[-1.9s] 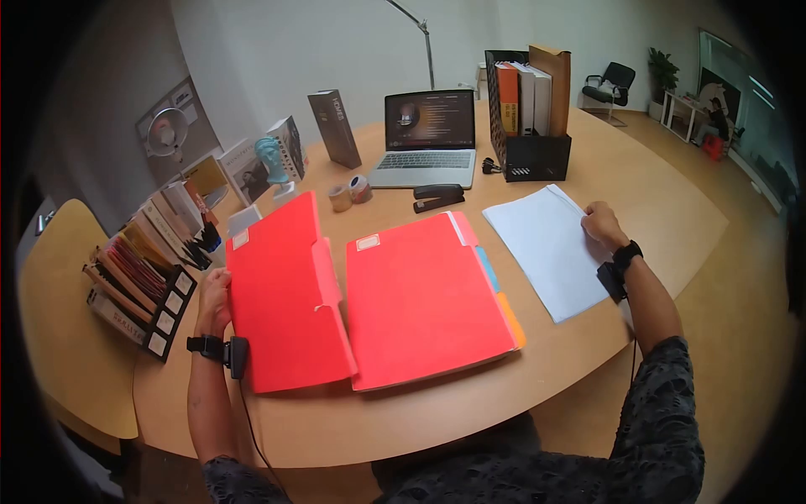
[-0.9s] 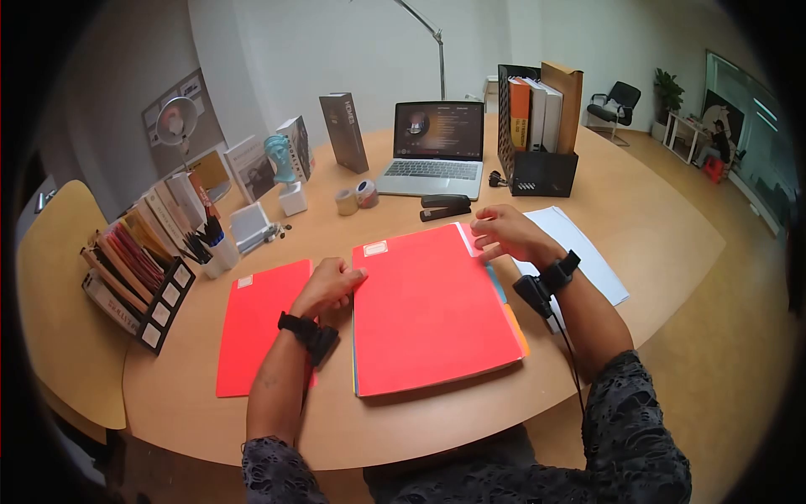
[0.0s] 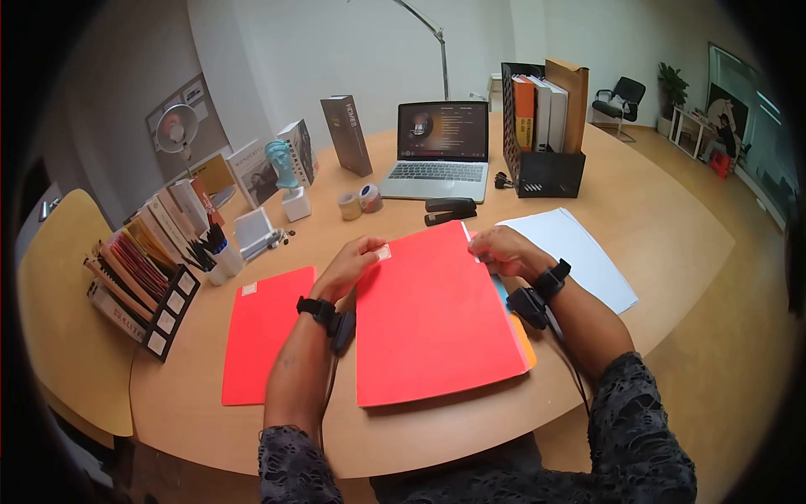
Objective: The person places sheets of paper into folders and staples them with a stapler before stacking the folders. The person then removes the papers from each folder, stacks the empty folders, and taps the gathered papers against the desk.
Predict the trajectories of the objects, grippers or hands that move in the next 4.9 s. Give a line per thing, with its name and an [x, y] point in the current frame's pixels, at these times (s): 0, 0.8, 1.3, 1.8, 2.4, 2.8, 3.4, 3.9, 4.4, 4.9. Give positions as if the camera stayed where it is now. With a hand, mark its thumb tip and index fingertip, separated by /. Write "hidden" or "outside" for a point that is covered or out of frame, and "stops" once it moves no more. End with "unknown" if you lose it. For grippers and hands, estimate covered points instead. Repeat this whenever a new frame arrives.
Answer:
red folder: [436, 318] [433, 314] [414, 304] [337, 322] [342, 309] [260, 328] [262, 344] stops
blue folder: hidden hidden hidden [435, 320] [435, 320] [435, 320] [435, 320] [435, 320] [439, 320] [423, 308]
white paper sheets: hidden hidden [476, 343] [453, 288] [571, 255] [589, 260] stops
left hand: [378, 255]/[385, 246] [379, 251]/[386, 240] [354, 243]/[356, 240] [296, 362]/[303, 362] [280, 334]/[289, 335] [204, 398]/[212, 400] [218, 276]/[221, 283] [352, 250]/[352, 238] [378, 253]/[383, 240] [366, 254]/[375, 231]
right hand: [471, 246]/[468, 250] [456, 248]/[446, 241] [445, 255]/[443, 255] [502, 251]/[498, 250] [602, 233]/[605, 242] [615, 241]/[618, 247] [502, 220]/[499, 220] [485, 226]/[484, 230] [485, 224]/[485, 227] [437, 185]/[423, 186]

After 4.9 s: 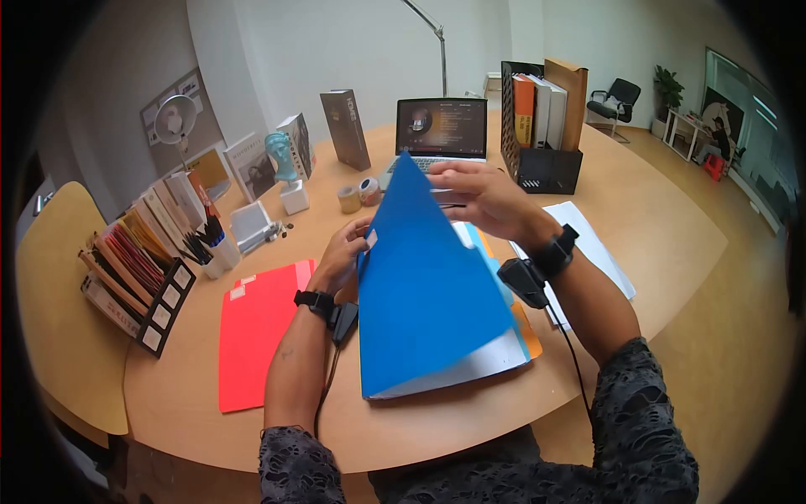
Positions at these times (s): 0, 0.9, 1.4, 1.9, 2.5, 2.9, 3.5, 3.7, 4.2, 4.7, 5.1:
blue folder: [428, 297] [332, 308] [348, 308] [412, 298] [408, 301] [255, 311] [247, 350] stops
orange folder: hidden [462, 371] [462, 371] [462, 371] [462, 371] [462, 371] [462, 371] [438, 313] [402, 296] [329, 310] [332, 303]
white paper sheets: [479, 363] [408, 304] [471, 236] [572, 247] [573, 263] [564, 261] [583, 245] stops
white paper sheets: hidden hidden hidden hidden hidden hidden hidden hidden [464, 323] [422, 300] [431, 282]
left hand: [368, 245]/[377, 223] [310, 237]/[325, 236] [311, 245]/[322, 244] [333, 233]/[337, 232] [323, 258]/[327, 257] [205, 249]/[212, 248] [334, 243]/[332, 233] [376, 240]/[374, 231] [360, 241]/[371, 222] [300, 249]/[313, 247] [297, 302]/[308, 300]
right hand: [445, 175]/[429, 176] [453, 241]/[461, 240] [531, 221]/[528, 225] [610, 224]/[608, 233] [619, 257]/[622, 243] [614, 262]/[614, 251] [506, 244]/[501, 237] [495, 242]/[493, 241] [432, 199]/[412, 200] [466, 230]/[465, 219] [485, 266]/[495, 245]

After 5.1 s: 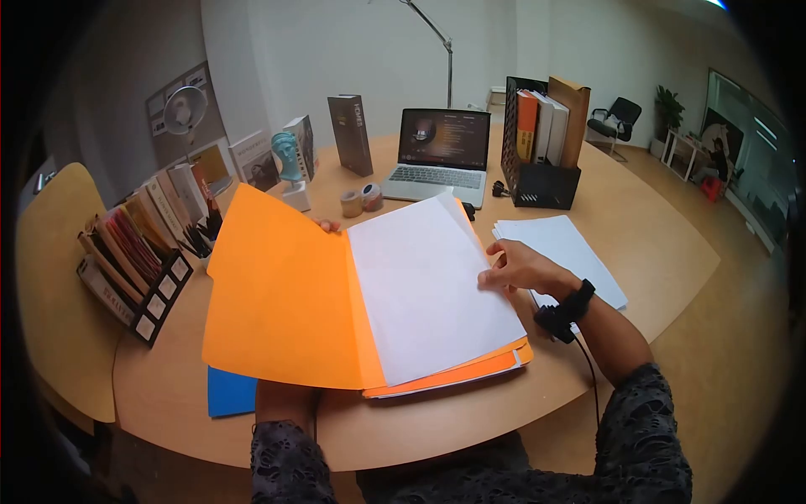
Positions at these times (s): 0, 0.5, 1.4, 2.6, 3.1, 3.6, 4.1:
orange folder: [334, 302] [353, 300] [278, 300] [247, 374] stops
orange folder: [460, 373] [460, 373] [460, 373] [432, 306] [343, 299] [333, 294] [318, 290]
white paper sheets: [431, 287] [442, 250] [558, 262] [575, 255] stops
white paper sheets: hidden hidden hidden [470, 377] [433, 305] [426, 303] [414, 306]
left hand: [298, 300]/[309, 298] [333, 230]/[342, 231] [211, 232]/[214, 231] [380, 245]/[387, 236] [323, 223]/[331, 219] [333, 259]/[340, 261] [319, 298]/[325, 298]
right hand: [484, 274]/[493, 255] [497, 251]/[496, 255] [604, 249]/[599, 250] [482, 223]/[464, 218] [488, 241]/[483, 237] [482, 242]/[487, 239] [474, 248]/[472, 250]

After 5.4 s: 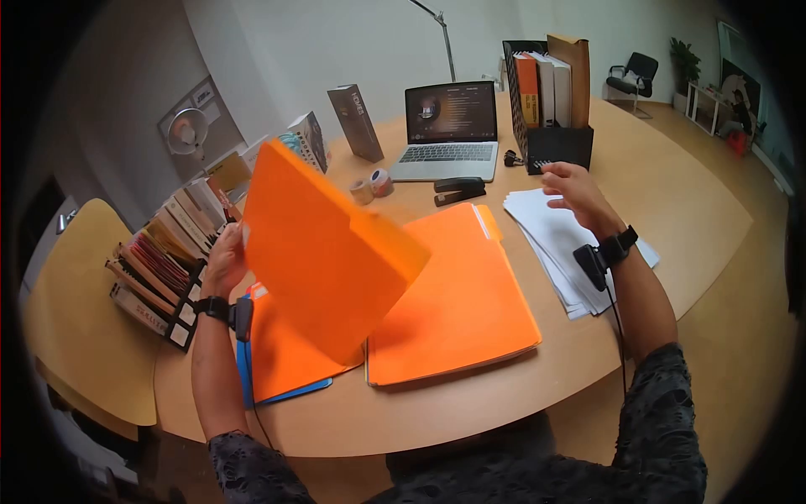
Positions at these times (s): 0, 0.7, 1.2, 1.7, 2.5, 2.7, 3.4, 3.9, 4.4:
orange folder: [325, 252] [229, 374] stops
orange folder: [453, 302] [453, 302] [441, 293] [340, 297] [333, 290] [349, 291] [339, 292] [338, 286] [376, 260]
white paper sheets: hidden hidden hidden [432, 287] [411, 256] [417, 237] [559, 179] [589, 229] [589, 229]
left hand: [235, 229]/[246, 227] [337, 218]/[340, 217] [374, 230]/[387, 221] [328, 225]/[337, 216] [337, 228]/[348, 220] [340, 228]/[351, 220] [388, 229]/[399, 223] [383, 217]/[396, 212] [345, 205]/[360, 201]
right hand: [546, 174]/[543, 172] [501, 207]/[497, 205] [486, 189]/[479, 189] [477, 197]/[473, 194] [471, 251]/[472, 230] [483, 238]/[486, 224] [630, 171]/[627, 177] [610, 185]/[615, 180] [475, 210]/[472, 211]

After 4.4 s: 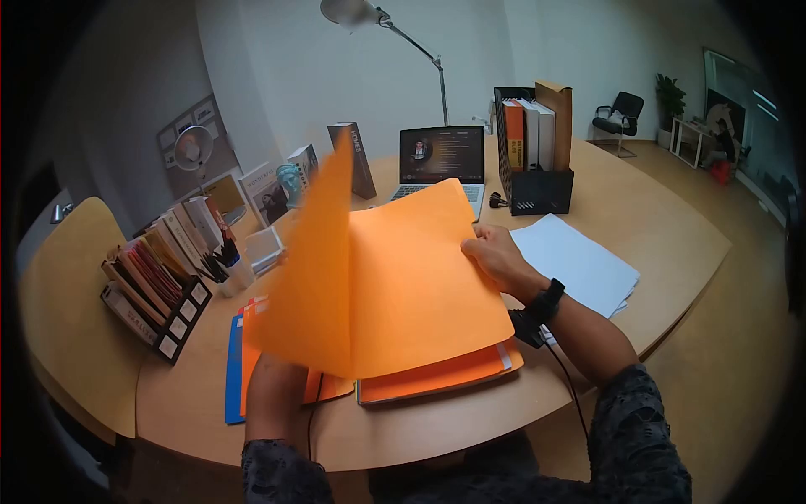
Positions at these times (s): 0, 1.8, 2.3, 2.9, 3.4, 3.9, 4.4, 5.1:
orange folder: [378, 283] [244, 376] [244, 376] [244, 376] [244, 376] [244, 376] [244, 376] hidden
orange folder: [441, 375] [385, 304] [331, 316] [319, 310] [327, 288] [394, 318] [396, 317] [286, 346]
white paper sheets: hidden [450, 327] [409, 294] [397, 288] [475, 239] [562, 267] [562, 272] [568, 256]
left hand: [346, 236]/[359, 233] [346, 256]/[352, 256] [278, 336]/[293, 328] [263, 316]/[276, 303] [269, 266]/[276, 263] [326, 252]/[324, 260] [330, 276]/[334, 271] [232, 302]/[233, 299]
right hand: [462, 246]/[460, 246] [417, 218]/[403, 226] [467, 249]/[469, 247] [453, 285]/[457, 254] [545, 223]/[540, 225] [618, 251]/[615, 250] [619, 257]/[615, 257] [481, 250]/[476, 248]

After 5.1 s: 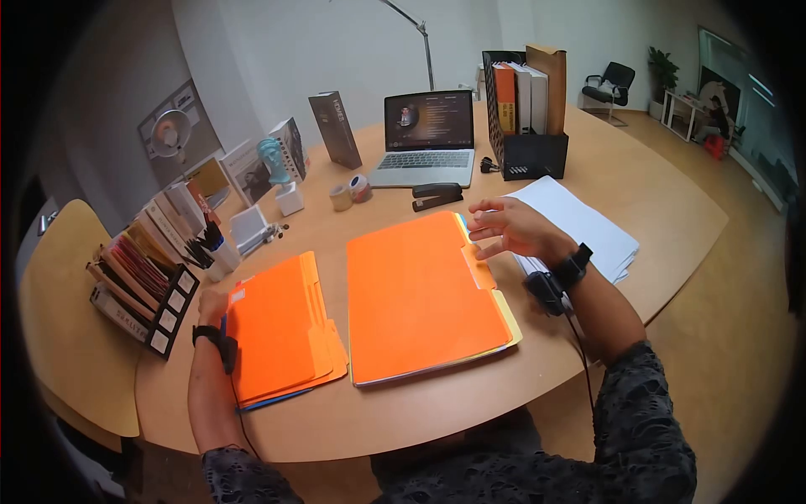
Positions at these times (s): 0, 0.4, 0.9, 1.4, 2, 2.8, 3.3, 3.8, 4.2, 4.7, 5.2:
orange folder: [277, 328] [258, 328] [258, 328] [258, 328] [258, 328] [258, 328] [258, 328] [258, 328] [258, 328] hidden hidden
orange folder: [422, 300] [422, 300] [408, 290] [396, 283] [319, 294] [323, 296] [365, 294] [354, 279] [348, 256] [273, 319] [283, 321]
white paper sheets: hidden hidden [446, 347] [446, 347] [389, 275] [411, 264] [560, 209] [572, 229] stops
left hand: [219, 287]/[220, 284] [350, 226]/[350, 218] [356, 236]/[364, 224] [342, 231]/[350, 228] [303, 220]/[314, 215] [307, 354]/[320, 353] [322, 327]/[337, 327] [327, 186]/[342, 190] [293, 250]/[301, 239] [232, 311]/[233, 311] [325, 305]/[326, 301]
right hand: [475, 216]/[470, 214] [463, 212]/[463, 211] [445, 181]/[439, 188] [406, 193]/[409, 200] [445, 217]/[444, 221] [463, 247]/[457, 247] [597, 189]/[591, 186] [456, 219]/[454, 225] [436, 203]/[437, 205] [484, 203]/[487, 207] [479, 220]/[478, 225]

